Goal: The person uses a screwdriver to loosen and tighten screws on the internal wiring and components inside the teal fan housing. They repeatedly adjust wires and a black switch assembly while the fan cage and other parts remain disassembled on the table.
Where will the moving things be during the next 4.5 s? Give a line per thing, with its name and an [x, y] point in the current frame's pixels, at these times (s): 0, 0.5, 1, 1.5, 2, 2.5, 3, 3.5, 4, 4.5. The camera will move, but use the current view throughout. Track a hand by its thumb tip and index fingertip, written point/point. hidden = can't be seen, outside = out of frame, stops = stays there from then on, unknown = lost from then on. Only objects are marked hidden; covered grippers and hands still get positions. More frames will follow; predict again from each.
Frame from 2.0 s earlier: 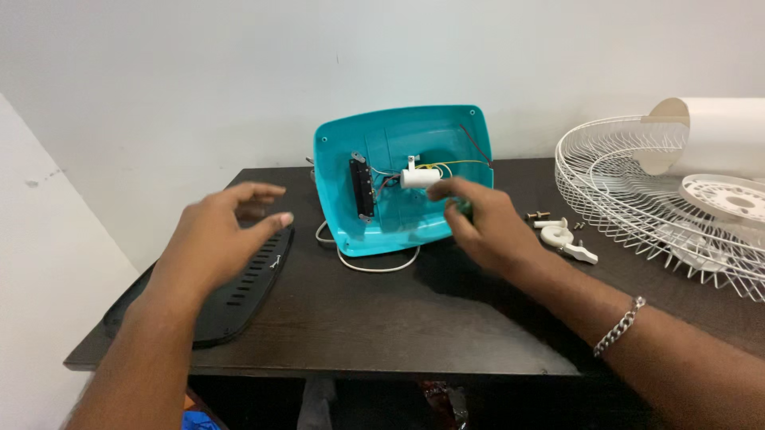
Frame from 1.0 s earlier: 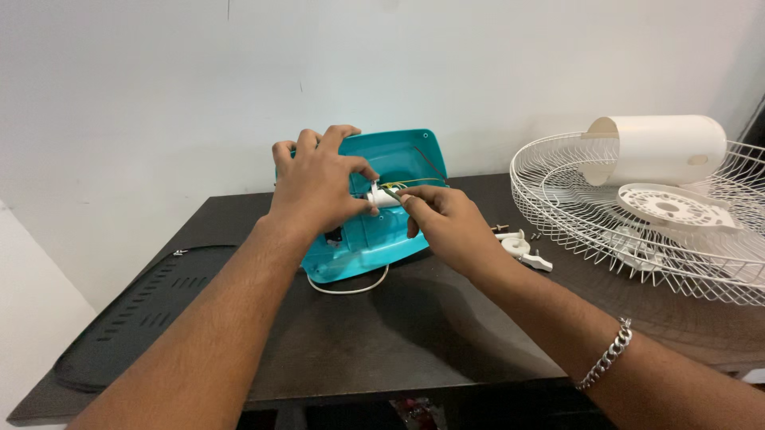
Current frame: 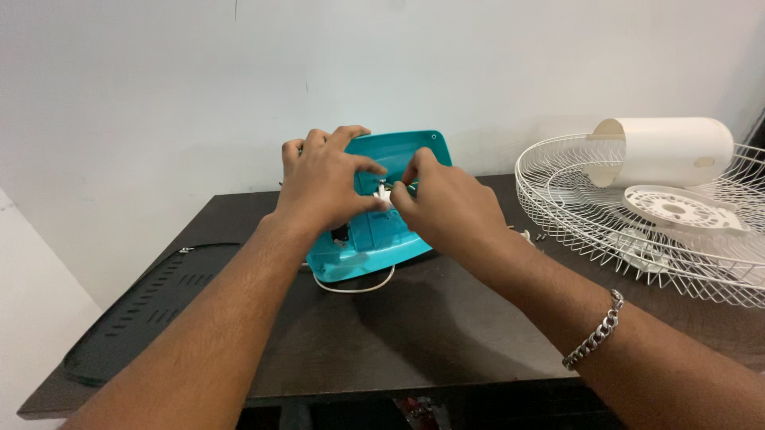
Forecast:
left hand: [382, 214]/[378, 180] [384, 196]/[378, 183] [386, 195]/[377, 185] [381, 196]/[377, 180] [383, 198]/[380, 181] [382, 194]/[376, 182] [379, 197]/[378, 183] [384, 194]/[378, 181] stops
right hand: [402, 189]/[417, 187] [379, 192]/[400, 178] [386, 193]/[400, 181] [392, 193]/[384, 169] [404, 219]/[381, 208] [397, 210]/[375, 185] [392, 217]/[371, 201] [394, 206]/[382, 189] [394, 207]/[378, 174] [409, 201]/[416, 181]

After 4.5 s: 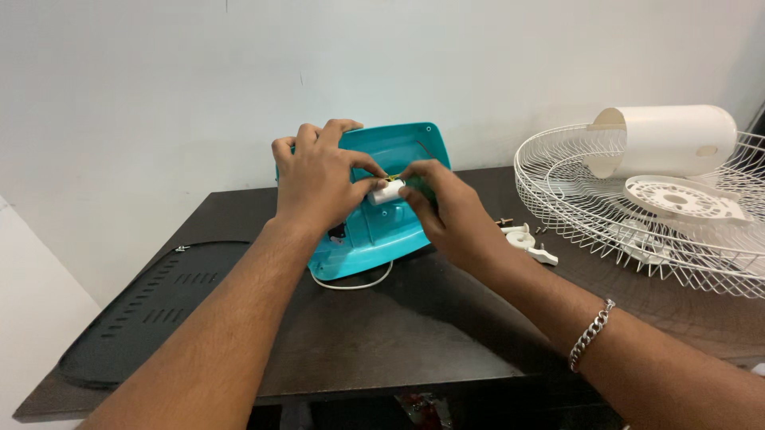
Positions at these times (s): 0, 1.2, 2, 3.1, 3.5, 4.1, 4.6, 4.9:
green-handled screwdriver: [416, 184] [408, 199] [406, 204] [416, 202] [423, 202] [401, 234] [383, 260] [383, 264]
white cylindrical capacitor: [386, 192] [384, 193] [380, 194] [387, 199] [411, 206] [408, 224] [404, 230] [404, 230]
black switch assembly: [336, 231] [336, 231] [336, 231] [336, 231] [336, 231] [336, 231] [335, 200] [324, 200]
teal fan base housing: [365, 198] [365, 198] [365, 198] [372, 194] [381, 191] [372, 195] [369, 190] [369, 190]
left hand: [383, 190]/[376, 181] [377, 189]/[371, 184] [251, 233]/[242, 231] [331, 230]/[275, 183] [321, 229]/[280, 176] [332, 231]/[304, 193] [341, 214]/[311, 186] [328, 202]/[314, 190]
right hand: [404, 195]/[411, 174] [392, 206]/[388, 177] [385, 207]/[388, 177] [378, 222]/[395, 180] [390, 212]/[420, 171] [395, 222]/[417, 189] [376, 275]/[367, 256] [382, 275]/[370, 257]

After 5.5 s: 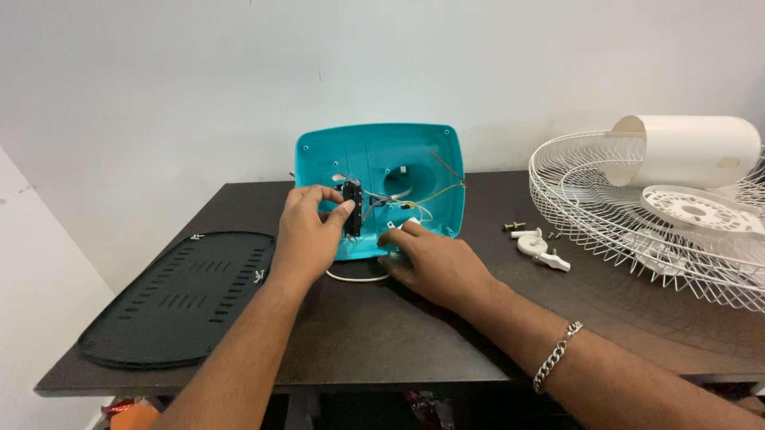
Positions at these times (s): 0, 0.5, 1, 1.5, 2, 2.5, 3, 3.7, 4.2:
green-handled screwdriver: [393, 254] [456, 240] [465, 246] [471, 254] hidden hidden hidden hidden hidden
white cylindrical capacitor: [409, 226] [409, 226] [409, 226] [409, 226] [409, 226] [409, 226] [425, 237] [436, 256] [436, 256]
black switch assembly: [351, 208] [374, 229] [387, 233] [365, 220] [384, 213] [375, 201] [369, 201] [381, 216] [391, 225]
bundle of thin colored wires: [405, 204] [405, 204] [405, 204] [405, 204] [405, 204] [405, 204] [409, 203] [418, 205] [418, 214]
left hand: [349, 204]/[339, 203] [364, 220]/[358, 225] [388, 234]/[363, 230] [358, 213]/[346, 206] [375, 202]/[364, 188] [367, 193]/[362, 173] [390, 210]/[361, 174] [380, 207]/[363, 188] [387, 215]/[392, 201]
right hand: [389, 269]/[385, 246] [452, 248]/[450, 237] [465, 258]/[472, 250] [462, 264]/[465, 254] [434, 269]/[453, 243] [401, 255]/[415, 209] [414, 246]/[420, 220] [419, 230]/[413, 199] [414, 225]/[403, 200]

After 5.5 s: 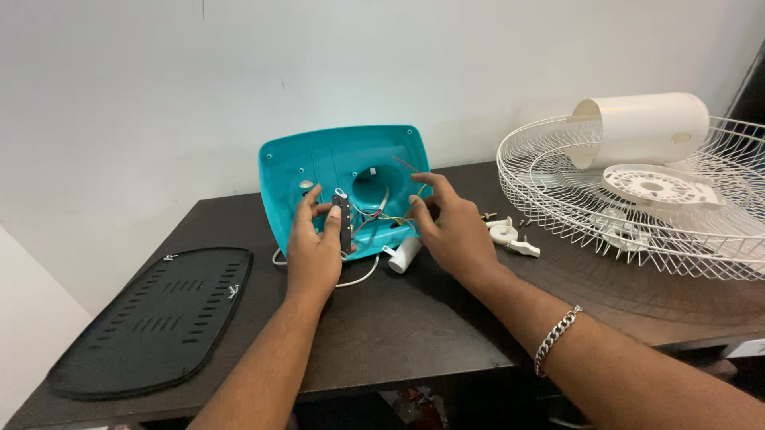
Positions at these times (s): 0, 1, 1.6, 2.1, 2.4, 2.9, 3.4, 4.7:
bundle of thin colored wires: [397, 216] [392, 216] [398, 217] [381, 216] [380, 217] [388, 220] [386, 220] [379, 217]
left hand: [335, 209]/[319, 186] [353, 213]/[321, 190] [357, 225]/[341, 212] [368, 224]/[356, 209] [384, 231]/[380, 228] [384, 225]/[379, 216] [364, 217]/[368, 216] [365, 210]/[385, 244]
right hand: [413, 202]/[416, 178] [411, 215]/[398, 195] [443, 184]/[428, 171] [398, 222]/[392, 211] [395, 226]/[389, 218] [401, 216]/[396, 208] [408, 215]/[405, 204] [396, 230]/[394, 221]

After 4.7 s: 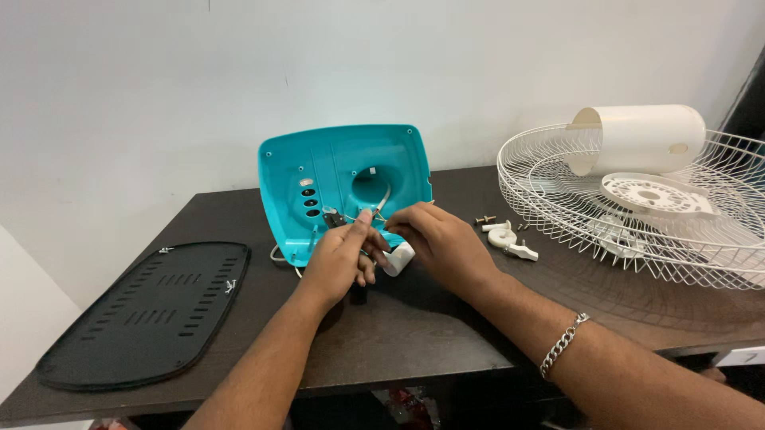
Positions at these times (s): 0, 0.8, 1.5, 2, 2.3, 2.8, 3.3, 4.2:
left hand: [366, 211]/[384, 246] [363, 215]/[375, 236] [386, 223]/[381, 227] [370, 209]/[369, 214] [370, 205]/[384, 240] [388, 220]/[377, 221] [379, 220]/[385, 244] [367, 211]/[376, 232]

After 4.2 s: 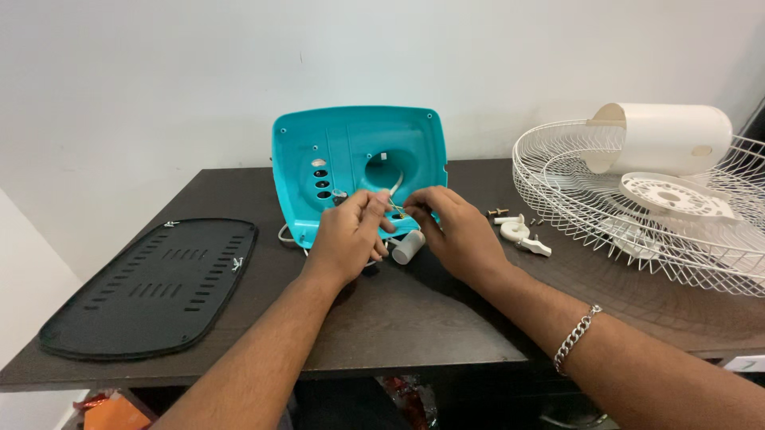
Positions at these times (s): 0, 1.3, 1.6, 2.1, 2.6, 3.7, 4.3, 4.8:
left hand: [384, 197]/[390, 219] [391, 203]/[394, 237] [399, 209]/[404, 218] [381, 204]/[377, 194] [395, 209]/[397, 225] [396, 208]/[401, 227] [392, 214]/[397, 214] [391, 202]/[396, 231]

